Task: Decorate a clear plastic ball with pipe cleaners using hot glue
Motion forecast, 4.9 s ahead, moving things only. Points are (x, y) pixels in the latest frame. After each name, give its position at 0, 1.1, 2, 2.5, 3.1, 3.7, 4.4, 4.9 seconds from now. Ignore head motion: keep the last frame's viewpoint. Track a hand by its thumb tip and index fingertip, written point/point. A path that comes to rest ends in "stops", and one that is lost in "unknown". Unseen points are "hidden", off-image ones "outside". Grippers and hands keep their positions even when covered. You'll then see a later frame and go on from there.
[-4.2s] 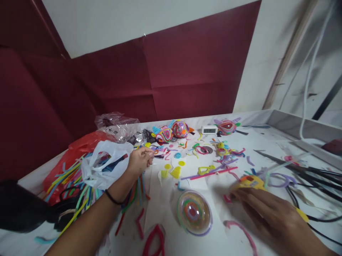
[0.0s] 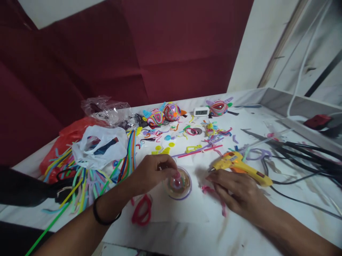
left hand: (178, 173)/(177, 173) (169, 165)/(171, 169) (169, 174)/(178, 168) (161, 172)/(170, 167) (165, 184)/(172, 175) (168, 189)/(176, 178) (166, 180)/(171, 164) (174, 179)/(179, 171)
right hand: (217, 183)/(208, 183) (197, 168)/(191, 169) (222, 166)/(219, 166) (208, 147)/(209, 145) (205, 153)/(207, 155) (212, 148)/(204, 146) (243, 168)/(242, 167) (239, 168)/(239, 166)

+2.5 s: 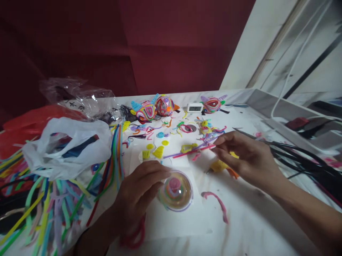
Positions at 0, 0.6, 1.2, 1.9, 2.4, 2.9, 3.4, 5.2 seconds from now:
yellow hot glue gun: (223, 164) (223, 164) (223, 164) (228, 161) (227, 161) (237, 155) (240, 143) (209, 176)
small pink pipe cleaner coil: (174, 184) (175, 182) (176, 183) (174, 182) (174, 184) (173, 183) hidden (157, 160)
left hand: (160, 184)/(171, 177) (165, 198)/(174, 187) (168, 203)/(177, 188) (164, 192)/(171, 172) (175, 191)/(180, 179) (174, 186)/(180, 183) (163, 164)/(165, 161) (160, 162)/(165, 156)
right hand: (215, 150)/(215, 148) (208, 156)/(211, 159) (217, 151)/(209, 149) (241, 169)/(238, 168) (236, 169)/(235, 166) (252, 166)/(243, 157) (253, 163)/(244, 154) (209, 191)/(209, 175)

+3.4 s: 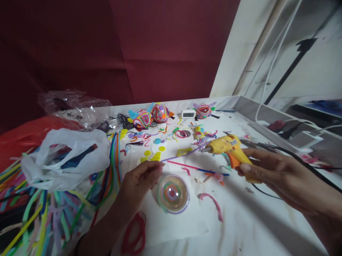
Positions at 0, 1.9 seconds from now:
yellow hot glue gun: (227, 146) (200, 178)
right hand: (238, 163)/(232, 156) (203, 192)/(203, 177)

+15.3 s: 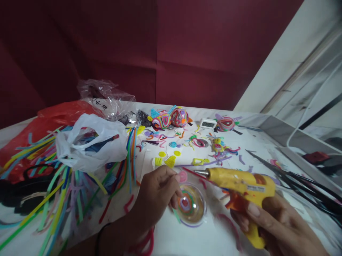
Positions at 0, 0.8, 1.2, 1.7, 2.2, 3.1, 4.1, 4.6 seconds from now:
yellow hot glue gun: (244, 186) (277, 184) (281, 178) (240, 169) (224, 169) (227, 171) stops
small pink pipe cleaner coil: (182, 176) (183, 177) (184, 178) (190, 187) (193, 197) (195, 193) (194, 193) (192, 193)
left hand: (180, 176)/(179, 187) (181, 180)/(178, 190) (181, 180)/(179, 191) (188, 189)/(188, 197) (188, 211)/(193, 199) (188, 208)/(193, 197) (186, 209)/(194, 197) (186, 210)/(193, 199)
right hand: (246, 203)/(245, 213) (286, 200)/(287, 219) (293, 197)/(285, 190) (242, 177)/(248, 177) (225, 174)/(230, 169) (204, 196)/(196, 191) (203, 195)/(192, 193) (206, 198)/(197, 198)

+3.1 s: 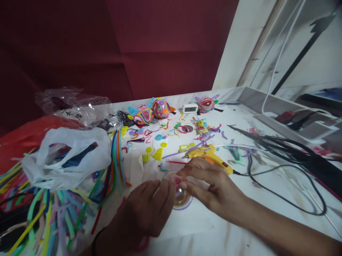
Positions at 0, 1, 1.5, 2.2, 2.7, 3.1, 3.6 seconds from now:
left hand: (170, 198)/(175, 186) (168, 200)/(176, 186) (172, 199)/(177, 188) (174, 198)/(174, 184) (183, 214)/(182, 180) (184, 213)/(185, 184) (176, 207)/(167, 166)
right hand: (182, 183)/(175, 180) (183, 182)/(173, 183) (185, 184)/(177, 187) (190, 196)/(180, 189) (199, 184)/(191, 177) (201, 181)/(194, 177) (202, 182)/(197, 172)

